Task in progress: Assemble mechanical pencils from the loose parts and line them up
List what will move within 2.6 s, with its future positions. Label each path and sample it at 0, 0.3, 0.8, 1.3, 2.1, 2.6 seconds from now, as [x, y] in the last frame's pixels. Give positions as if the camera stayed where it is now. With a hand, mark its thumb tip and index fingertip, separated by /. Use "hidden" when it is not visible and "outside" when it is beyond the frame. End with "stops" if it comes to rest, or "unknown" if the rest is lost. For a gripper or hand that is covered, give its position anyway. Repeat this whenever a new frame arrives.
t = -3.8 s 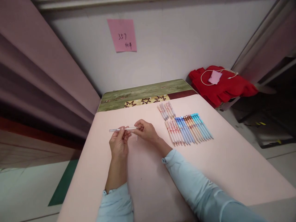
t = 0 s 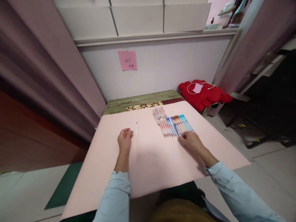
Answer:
blue mechanical pencil: [175, 126] [168, 124] [131, 121] [130, 126] stops
left hand: [131, 131]/[130, 130] [131, 130]/[131, 130] [128, 120]/[130, 119] [128, 121]/[129, 122] stops
right hand: [181, 139]/[184, 142] [167, 133]/[169, 135] [133, 125]/[132, 126] [131, 128]/[131, 129] [131, 127]/[134, 128] [131, 127]/[134, 124]

